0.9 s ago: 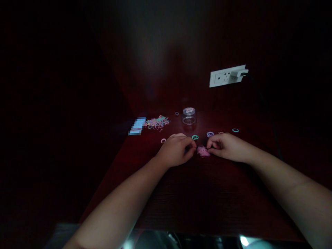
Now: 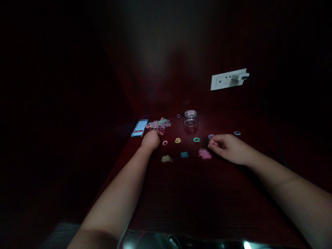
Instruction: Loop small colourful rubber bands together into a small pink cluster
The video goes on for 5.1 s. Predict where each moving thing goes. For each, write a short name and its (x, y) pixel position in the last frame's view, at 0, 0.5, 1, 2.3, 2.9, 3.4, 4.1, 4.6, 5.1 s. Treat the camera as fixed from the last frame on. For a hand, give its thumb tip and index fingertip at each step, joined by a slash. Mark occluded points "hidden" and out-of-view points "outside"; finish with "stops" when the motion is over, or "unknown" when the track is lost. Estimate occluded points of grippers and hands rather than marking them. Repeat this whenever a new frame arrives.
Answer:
pink rubber band: hidden (163, 133) (172, 134) (199, 148) (201, 148) (201, 149) (202, 148) (202, 151) (203, 152)
left hand: (158, 137)/(163, 135) (162, 136)/(162, 135) (169, 135)/(169, 135) (193, 148)/(193, 148) (196, 150)/(195, 148) (195, 150)/(195, 149) (196, 151)/(199, 151) (198, 152)/(198, 154) (199, 151)/(199, 153)
right hand: (208, 147)/(212, 151) (207, 147)/(211, 151) (207, 146)/(212, 151) (205, 147)/(205, 147) (205, 149)/(203, 149) (204, 149)/(205, 152) (204, 146)/(207, 149) (205, 154)/(209, 155) (211, 159)/(213, 157)

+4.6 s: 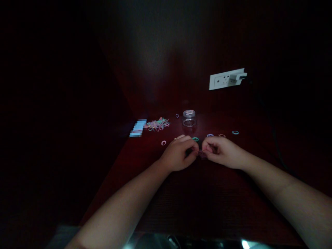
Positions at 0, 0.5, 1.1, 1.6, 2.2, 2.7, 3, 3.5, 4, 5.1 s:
left hand: (197, 152)/(196, 154) (198, 151)/(197, 153) (195, 151)/(195, 152) (194, 151)/(194, 152) (192, 150)/(192, 150) (192, 150)/(192, 150) (192, 150)/(192, 151) (192, 150)/(192, 151) (191, 150)/(192, 151) (182, 141)/(183, 142)
right hand: (204, 154)/(207, 155) (209, 158)/(211, 157) (206, 151)/(210, 153) (208, 150)/(210, 153) (207, 150)/(209, 152) (207, 150)/(209, 152) (208, 151)/(209, 153) (206, 149)/(208, 151) (209, 147)/(206, 148) (209, 147)/(199, 149)

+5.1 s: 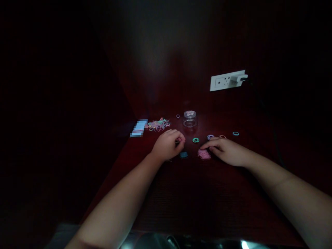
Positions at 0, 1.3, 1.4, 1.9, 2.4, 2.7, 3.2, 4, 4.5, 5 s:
pink rubber band: hidden hidden hidden hidden (155, 130) (156, 130) (158, 131) (164, 131) (202, 151) (201, 152)
left hand: (182, 141)/(183, 142) (160, 135)/(162, 131) (161, 135)/(162, 131) (158, 133)/(159, 131) (157, 131)/(158, 130) (157, 131)/(158, 130) (159, 131)/(158, 130) (164, 130)/(164, 131) (200, 153)/(200, 152) (200, 153)/(200, 152)
right hand: (209, 148)/(200, 150) (216, 133)/(210, 135) (215, 134)/(209, 136) (215, 134)/(210, 136) (214, 134)/(209, 137) (214, 135)/(209, 138) (212, 135)/(208, 138) (210, 138)/(207, 141) (203, 150)/(204, 150) (203, 152)/(204, 155)

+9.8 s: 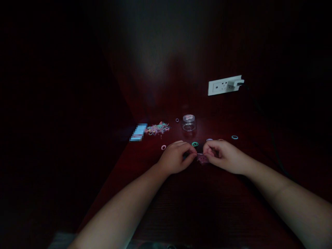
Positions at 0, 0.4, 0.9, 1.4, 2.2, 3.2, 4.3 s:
left hand: (195, 155)/(195, 156) (193, 154)/(193, 156) (191, 152)/(191, 153) (191, 152)/(191, 154) (191, 153)/(191, 154) (184, 145)/(185, 147) (160, 141)/(163, 138)
right hand: (205, 157)/(208, 158) (205, 156)/(209, 158) (206, 156)/(209, 158) (206, 156)/(208, 158) (206, 155)/(207, 158) (207, 150)/(204, 154) (207, 149)/(203, 153)

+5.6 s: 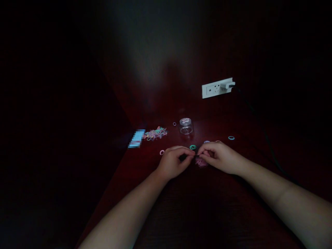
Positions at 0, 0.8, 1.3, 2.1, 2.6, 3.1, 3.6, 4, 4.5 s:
right hand: (199, 156)/(199, 158) (198, 156)/(200, 160) (199, 156)/(200, 162) (202, 157)/(205, 162) (200, 156)/(204, 162) (199, 155)/(203, 161) (200, 155)/(202, 158) (201, 155)/(205, 159) (203, 154)/(207, 159)

